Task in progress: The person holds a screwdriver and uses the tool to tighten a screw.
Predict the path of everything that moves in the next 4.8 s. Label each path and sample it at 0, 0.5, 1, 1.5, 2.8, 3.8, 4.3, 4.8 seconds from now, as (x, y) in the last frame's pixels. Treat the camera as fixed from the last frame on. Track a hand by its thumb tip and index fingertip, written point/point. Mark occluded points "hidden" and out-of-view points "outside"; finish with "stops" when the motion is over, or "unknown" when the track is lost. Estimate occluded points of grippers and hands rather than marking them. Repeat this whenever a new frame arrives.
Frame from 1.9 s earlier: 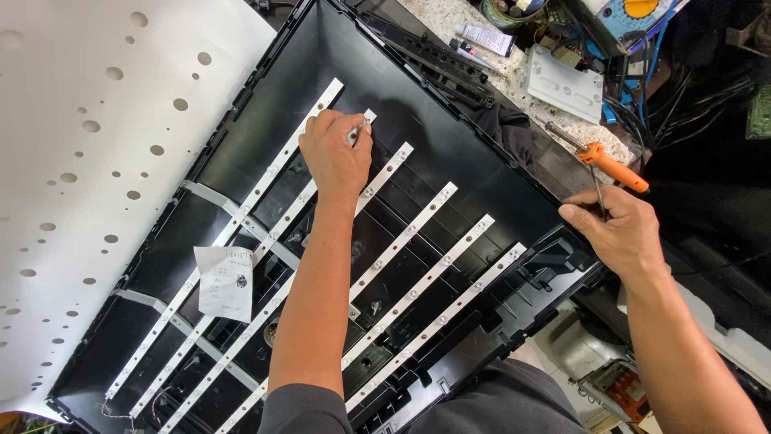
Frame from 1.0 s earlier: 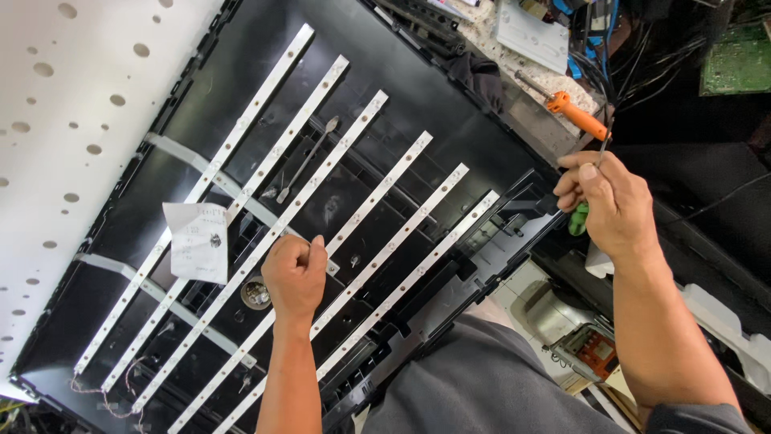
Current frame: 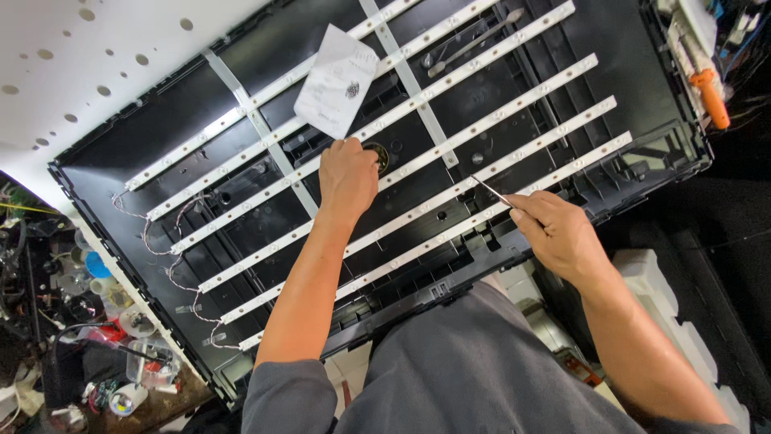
green-handled screwdriver: (511, 205) (393, 116) (394, 112) (393, 115) (457, 139) (567, 121) (531, 40) (525, 37)
small clear LED lens: hidden hidden hidden hidden hidden (374, 192) (403, 209) (413, 208)
left hand: (376, 159)/(371, 169) (371, 164)/(368, 169) (354, 127)/(348, 130) (352, 121)/(345, 126) (343, 112)/(340, 117) (382, 197)/(376, 187) (410, 210)/(409, 204) (420, 213)/(420, 205)
right hand: (512, 209)/(503, 198) (398, 122)/(388, 111) (398, 117)/(390, 111) (398, 117)/(386, 108) (444, 123)/(430, 109) (568, 121)/(564, 102) (535, 44)/(526, 27) (532, 44)/(521, 26)

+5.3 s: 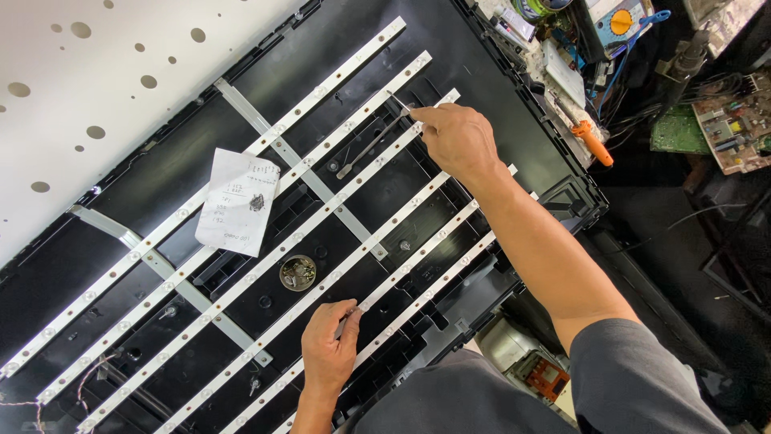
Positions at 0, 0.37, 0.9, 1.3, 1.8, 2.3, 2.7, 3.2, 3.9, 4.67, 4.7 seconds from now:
green-handled screwdriver: (420, 121) (423, 120) (426, 119) (428, 119) (424, 122) (422, 125) (424, 121) (446, 87) (437, 88) stops
right hand: (437, 125)/(413, 113) (438, 125)/(417, 113) (438, 123)/(423, 110) (440, 124)/(427, 113) (430, 127)/(420, 115) (429, 129)/(418, 118) (437, 122)/(421, 114) (449, 83)/(436, 85) (437, 86)/(429, 87) stops

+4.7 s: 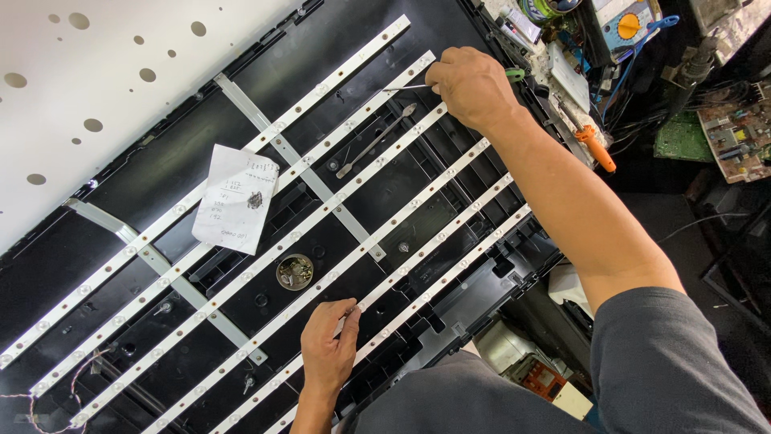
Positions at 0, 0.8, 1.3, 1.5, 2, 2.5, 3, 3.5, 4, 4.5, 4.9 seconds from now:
green-handled screwdriver: (440, 83) (437, 62) (429, 57) stops
right hand: (441, 82)/(434, 86) (439, 62)/(432, 68) (443, 51)/(436, 63) (452, 50)/(438, 63) (444, 48)/(430, 61) (449, 43)/(438, 58) (451, 43)/(444, 65) (451, 51)/(432, 66) (444, 51)/(435, 68) (442, 45)/(424, 66) (436, 46)/(421, 64)

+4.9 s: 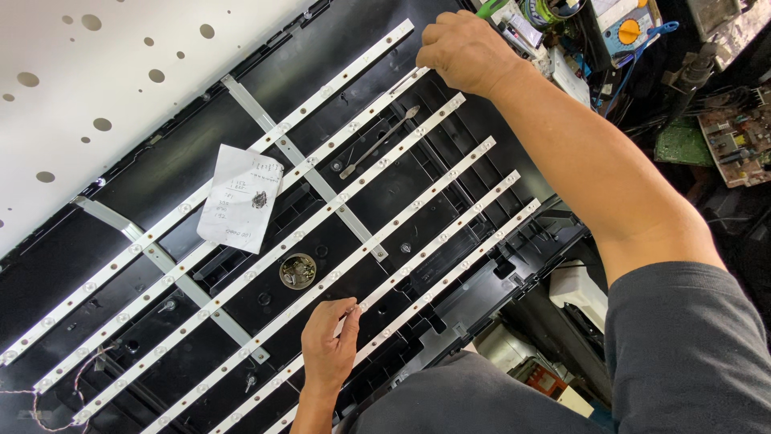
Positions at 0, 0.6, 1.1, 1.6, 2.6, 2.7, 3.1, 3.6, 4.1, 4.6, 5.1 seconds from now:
green-handled screwdriver: (434, 54) (434, 56) (434, 57) (451, 41) (561, 126) stops
small clear LED lens: (351, 310) (350, 309) (351, 309) (351, 306) (385, 97) stops
left hand: (357, 311)/(356, 303) (357, 311)/(356, 302) (357, 310)/(356, 302) (358, 307)/(357, 300) (390, 101)/(395, 86) (392, 101)/(397, 86) (394, 103)/(390, 86) (394, 99)/(396, 89) stops
right hand: (441, 48)/(426, 66) (429, 63)/(421, 67) (431, 60)/(421, 70) (445, 41)/(434, 45) (557, 127)/(555, 118) stops

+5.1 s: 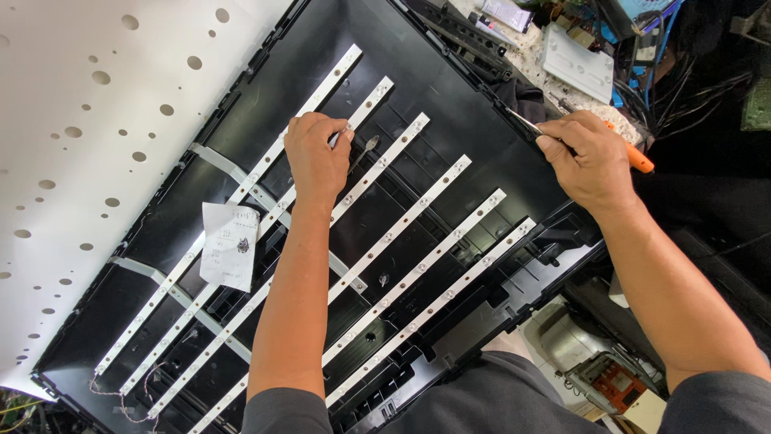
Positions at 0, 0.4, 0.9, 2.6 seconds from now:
left hand: (348, 132)/(347, 126) (346, 136)/(342, 121) (345, 134)/(346, 129) (263, 259)/(241, 257)
right hand: (541, 138)/(541, 129) (541, 135)/(541, 126) (541, 136)/(542, 126) (556, 161)/(577, 175)

